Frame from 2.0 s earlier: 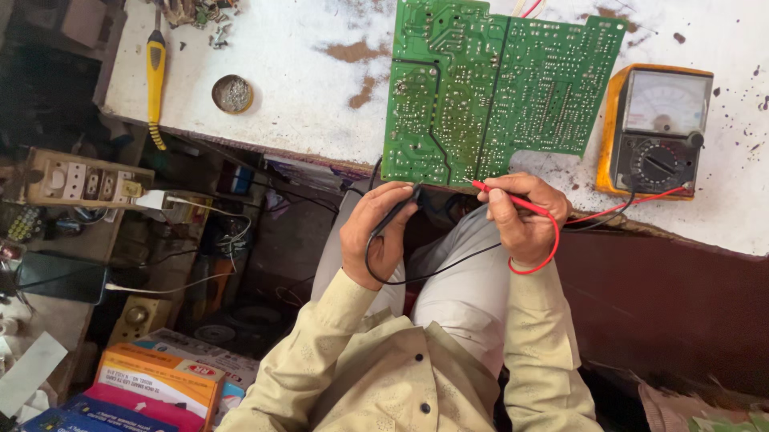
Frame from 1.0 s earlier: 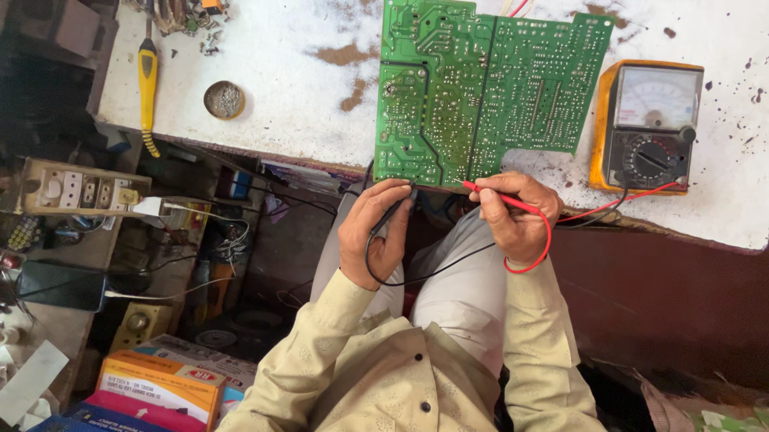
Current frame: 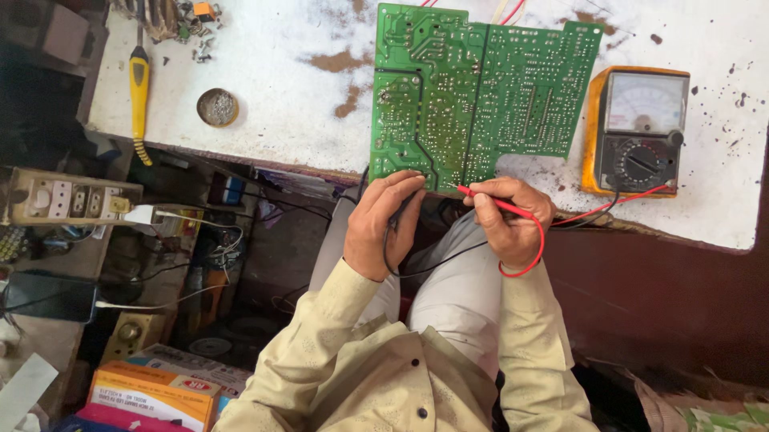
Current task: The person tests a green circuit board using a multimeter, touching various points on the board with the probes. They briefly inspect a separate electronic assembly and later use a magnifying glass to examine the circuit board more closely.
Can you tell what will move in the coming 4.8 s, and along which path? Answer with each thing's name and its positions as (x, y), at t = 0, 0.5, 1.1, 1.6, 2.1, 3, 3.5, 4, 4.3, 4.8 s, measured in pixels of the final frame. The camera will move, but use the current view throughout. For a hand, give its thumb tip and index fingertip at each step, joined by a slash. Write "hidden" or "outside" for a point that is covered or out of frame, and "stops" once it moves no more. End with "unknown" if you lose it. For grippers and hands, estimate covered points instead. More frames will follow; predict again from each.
green circuit board: (476, 98) (476, 98) (476, 98) (476, 98) (476, 98) (472, 102) (483, 35) (460, 11) (460, 10) outside
red multimeter probe: (495, 202) (482, 197) (473, 191) (467, 191) (468, 190) (499, 181) (577, 53) (580, 9) (582, 5) outside
black multimeter probe: (400, 209) (396, 205) (396, 206) (394, 204) (395, 201) (340, 198) (334, 78) (344, 29) (328, 41) (319, 93)
left hand: (418, 194)/(420, 176) (415, 193)/(414, 178) (415, 193)/(415, 177) (414, 188)/(413, 177) (416, 190)/(415, 177) (355, 185)/(359, 161) (353, 53)/(353, 20) (365, 5)/outside (348, 19)/outside (338, 73)/(347, 45)
right hand: (480, 193)/(478, 187) (465, 187)/(464, 179) (456, 179)/(455, 169) (453, 182)/(449, 172) (453, 181)/(449, 172) (466, 190)/(477, 171) (532, 59)/(543, 47) (535, 3)/outside (537, 0)/outside outside

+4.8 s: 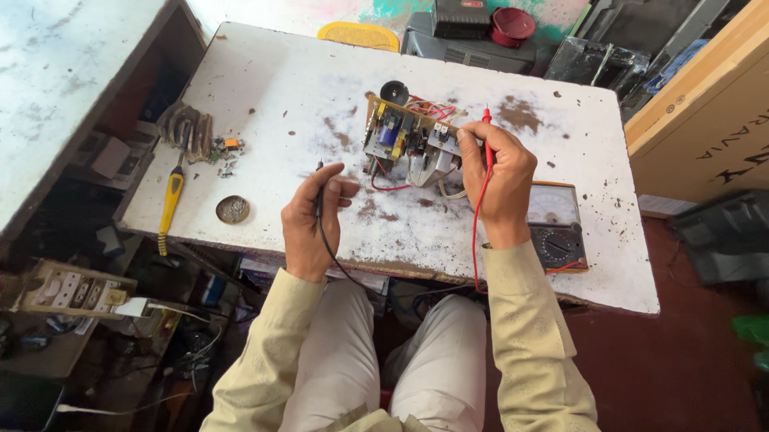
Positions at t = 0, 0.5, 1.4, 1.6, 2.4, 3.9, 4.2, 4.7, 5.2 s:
green circuit board: (416, 139) (417, 130) (417, 134) (418, 134) (416, 137) (413, 211) stops
red multimeter probe: (488, 137) (487, 126) (488, 131) (490, 134) (490, 139) (447, 273) (430, 296) (402, 312) (408, 304)
black multimeter probe: (320, 196) (316, 207) (318, 239) (320, 244) (322, 250) (315, 312) (314, 317) (319, 317) (324, 313)
left hand: (334, 182)/(340, 166) (332, 195)/(338, 178) (333, 233)/(340, 216) (335, 237)/(340, 220) (337, 241)/(342, 226) (332, 297)/(334, 283) (333, 303)/(331, 282) (332, 308)/(331, 290) (334, 310)/(331, 291)
right hand: (463, 130)/(469, 127) (464, 116)/(467, 115) (465, 122)/(468, 121) (466, 125)/(469, 124) (465, 130)/(468, 129) (418, 285)/(426, 274) (427, 292)/(432, 279) (395, 306)/(394, 296) (402, 300)/(403, 293)

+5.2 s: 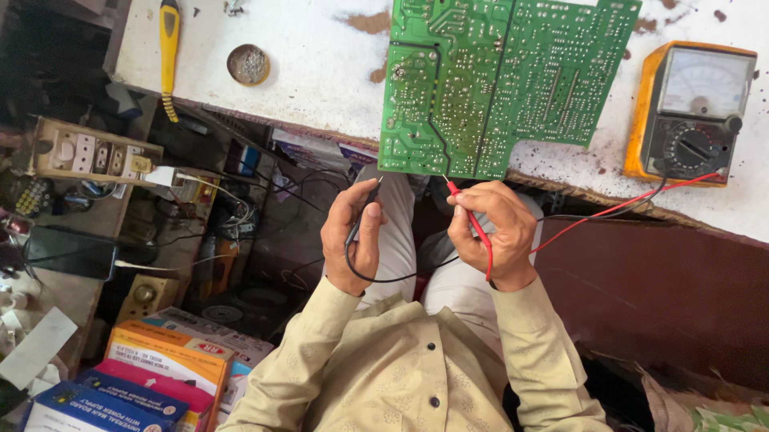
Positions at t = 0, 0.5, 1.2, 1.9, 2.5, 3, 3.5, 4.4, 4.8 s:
red multimeter probe: (466, 210) (472, 199) (471, 195) (474, 201) (470, 207) (469, 205) (467, 193) stops
black multimeter probe: (363, 209) (366, 207) (366, 209) (374, 216) (383, 219) (382, 218) (385, 223) stops
left hand: (374, 207)/(371, 183) (375, 206)/(374, 184) (376, 206)/(375, 186) (388, 207)/(388, 191) (399, 209)/(399, 196) (401, 209)/(401, 196) stops
right hand: (459, 203)/(462, 197) (461, 186)/(463, 181) (461, 182)/(463, 179) (465, 191)/(468, 186) (462, 197)/(466, 194) (459, 195)/(463, 192) (456, 183)/(460, 177) stops

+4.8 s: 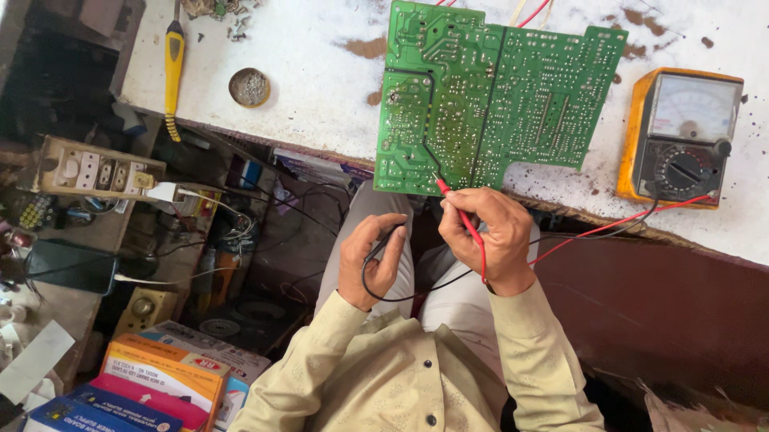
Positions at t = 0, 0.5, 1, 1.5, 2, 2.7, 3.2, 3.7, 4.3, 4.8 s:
red multimeter probe: (459, 210) (458, 208) (455, 210) (461, 175) (467, 172) (453, 172) (487, 166) (516, 210) (503, 225) (451, 208)
black multimeter probe: (381, 244) (378, 243) (378, 242) (358, 221) stops
left hand: (402, 230)/(402, 219) (399, 230)/(399, 218) (398, 230)/(399, 218) (383, 197)/(390, 194) (383, 191)/(390, 188) stops
right hand: (449, 200)/(453, 194) (445, 196)/(450, 193) (446, 200)/(453, 197) (453, 194)/(428, 170) (460, 198)/(441, 174) (449, 196)/(429, 172) (472, 188)/(459, 168) (488, 209)/(491, 197) (483, 223)/(483, 207) (440, 199)/(446, 194)

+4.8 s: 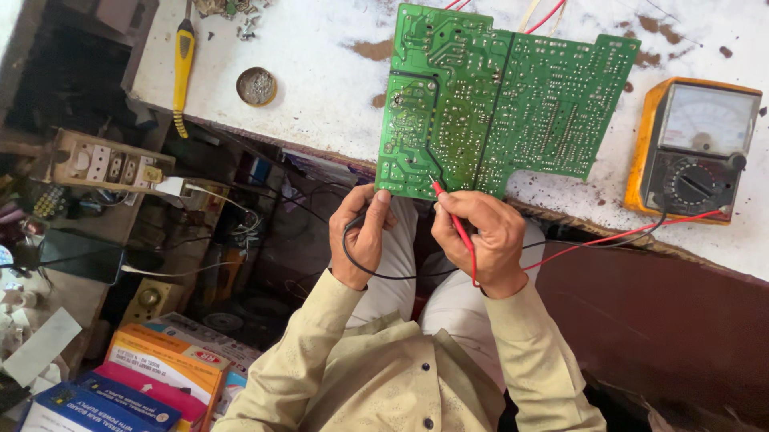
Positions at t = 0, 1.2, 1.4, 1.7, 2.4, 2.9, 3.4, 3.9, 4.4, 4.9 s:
green circuit board: (494, 106) (495, 105) (496, 105) (497, 105) (491, 134) stops
red multimeter probe: (452, 214) (450, 213) (441, 205) (438, 211) (495, 224) (479, 275) (494, 247) hidden hidden hidden
black multimeter probe: (358, 220) (360, 219) (359, 219) (359, 219) (368, 227) (469, 275) (458, 258) hidden hidden hidden
left hand: (384, 194)/(391, 191) (385, 193)/(392, 191) (385, 194)/(392, 191) (386, 192)/(393, 191) (392, 214)/(391, 205) (467, 288)/(466, 269) (443, 289)/(433, 256) (318, 251)/(315, 245) (275, 255)/(271, 249) (286, 246)/(285, 242)
right hand: (441, 204)/(447, 199) (436, 200)/(439, 195) (429, 192)/(433, 187) (425, 195)/(430, 192) (484, 212)/(489, 200) (455, 285)/(461, 266) (479, 252)/(482, 241) (511, 238)/(518, 228) (513, 271)/(518, 259) (546, 288)/(549, 273)

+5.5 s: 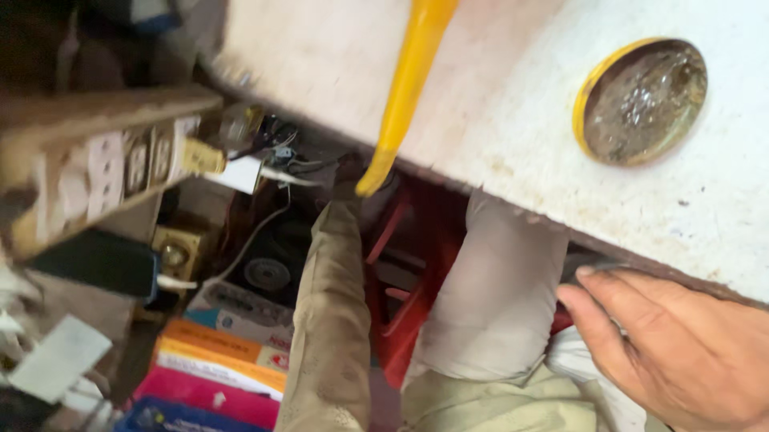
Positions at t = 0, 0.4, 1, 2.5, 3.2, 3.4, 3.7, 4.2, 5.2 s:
left hand: (378, 152)/(369, 144) (409, 132)/(401, 123) (400, 174)/(395, 164) unknown
right hand: (572, 302)/(596, 284) (557, 317)/(595, 302) (576, 321)/(593, 300) outside outside outside (517, 421)/(475, 390) outside outside

